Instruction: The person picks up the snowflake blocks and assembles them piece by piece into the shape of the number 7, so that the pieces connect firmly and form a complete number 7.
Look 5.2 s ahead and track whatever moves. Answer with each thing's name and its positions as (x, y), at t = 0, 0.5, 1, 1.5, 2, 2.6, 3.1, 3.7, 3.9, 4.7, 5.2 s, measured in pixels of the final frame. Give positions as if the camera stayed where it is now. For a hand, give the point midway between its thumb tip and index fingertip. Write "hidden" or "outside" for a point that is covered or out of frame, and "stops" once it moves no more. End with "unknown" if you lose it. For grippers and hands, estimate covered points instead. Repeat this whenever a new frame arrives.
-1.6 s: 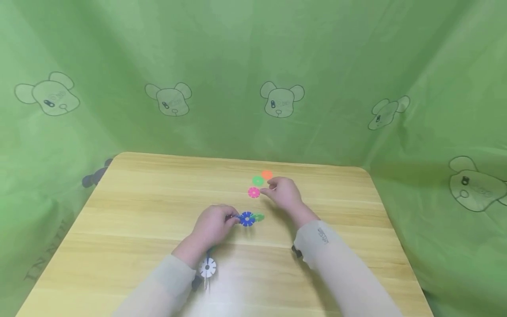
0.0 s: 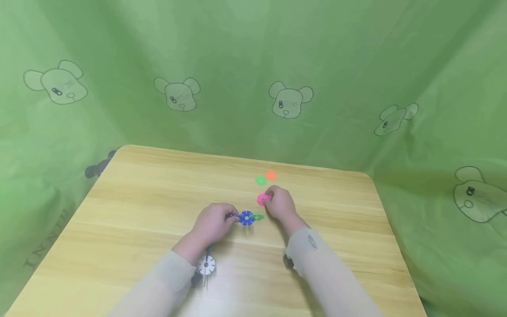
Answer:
multicolored snowflake block assembly: (246, 217) (242, 215) (241, 215) (242, 214) (244, 217) (244, 218) (203, 213) stops
green snowflake block: (257, 217) (253, 214) (253, 214) (253, 213) (252, 213) (253, 215) (251, 212) (249, 214) stops
pink snowflake block: (262, 200) (264, 208) (267, 211) (264, 212) (263, 213) (264, 214) (261, 213) (260, 213) stops
green snowflake block: (261, 180) (261, 180) (261, 180) (261, 180) (261, 180) (261, 180) (261, 180) (261, 180) (261, 180) (260, 179) (266, 190)
left hand: (251, 217) (248, 215) (248, 215) (249, 214) (261, 214) (262, 214) (262, 210) (259, 212) stops
right hand: (276, 196) (278, 204) (282, 207) (279, 209) (277, 210) (278, 211) (280, 205) (291, 176) (284, 175) (272, 178) (276, 191)

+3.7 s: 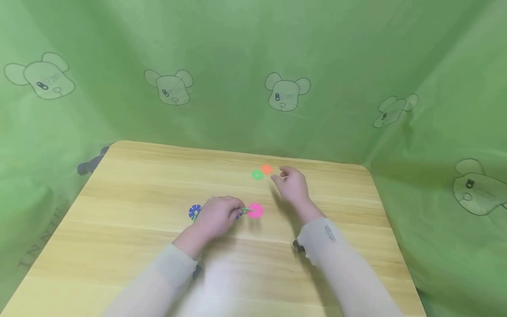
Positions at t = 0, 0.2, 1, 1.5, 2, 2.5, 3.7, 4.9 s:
green snowflake block: (257, 174) (257, 174) (257, 174) (263, 185) (270, 200) (275, 208) (271, 210) (264, 206)
right hand: (288, 171) (282, 170) (269, 173) (274, 186) (283, 198) (287, 208) (282, 212) (286, 173)

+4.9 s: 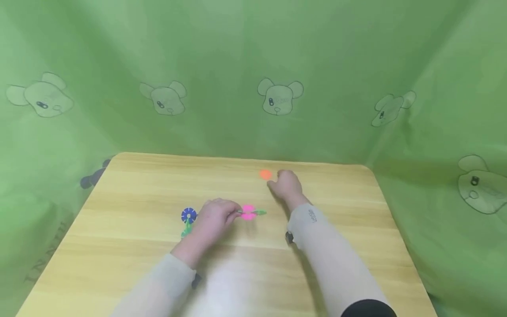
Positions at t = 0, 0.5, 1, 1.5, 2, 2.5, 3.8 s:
multicolored snowflake block assembly: (189, 217) (188, 220) (186, 219) (186, 219) (187, 220) (188, 219) (207, 213)
pink snowflake block: (249, 212) (247, 215) (245, 213) (245, 213) (246, 214) (247, 216) (258, 238)
green snowflake block: (260, 212) (259, 214) (257, 212) (256, 211) (257, 214) (258, 216) (270, 243)
orange snowflake block: (265, 174) (266, 175) (269, 191) (270, 211) (272, 214) (270, 217) (279, 253)
left hand: (255, 213) (254, 213) (251, 212) (252, 212) (253, 213) (254, 215) (268, 230)
right hand: (286, 178) (279, 176) (283, 188) (285, 207) (288, 209) (284, 212) (273, 234)

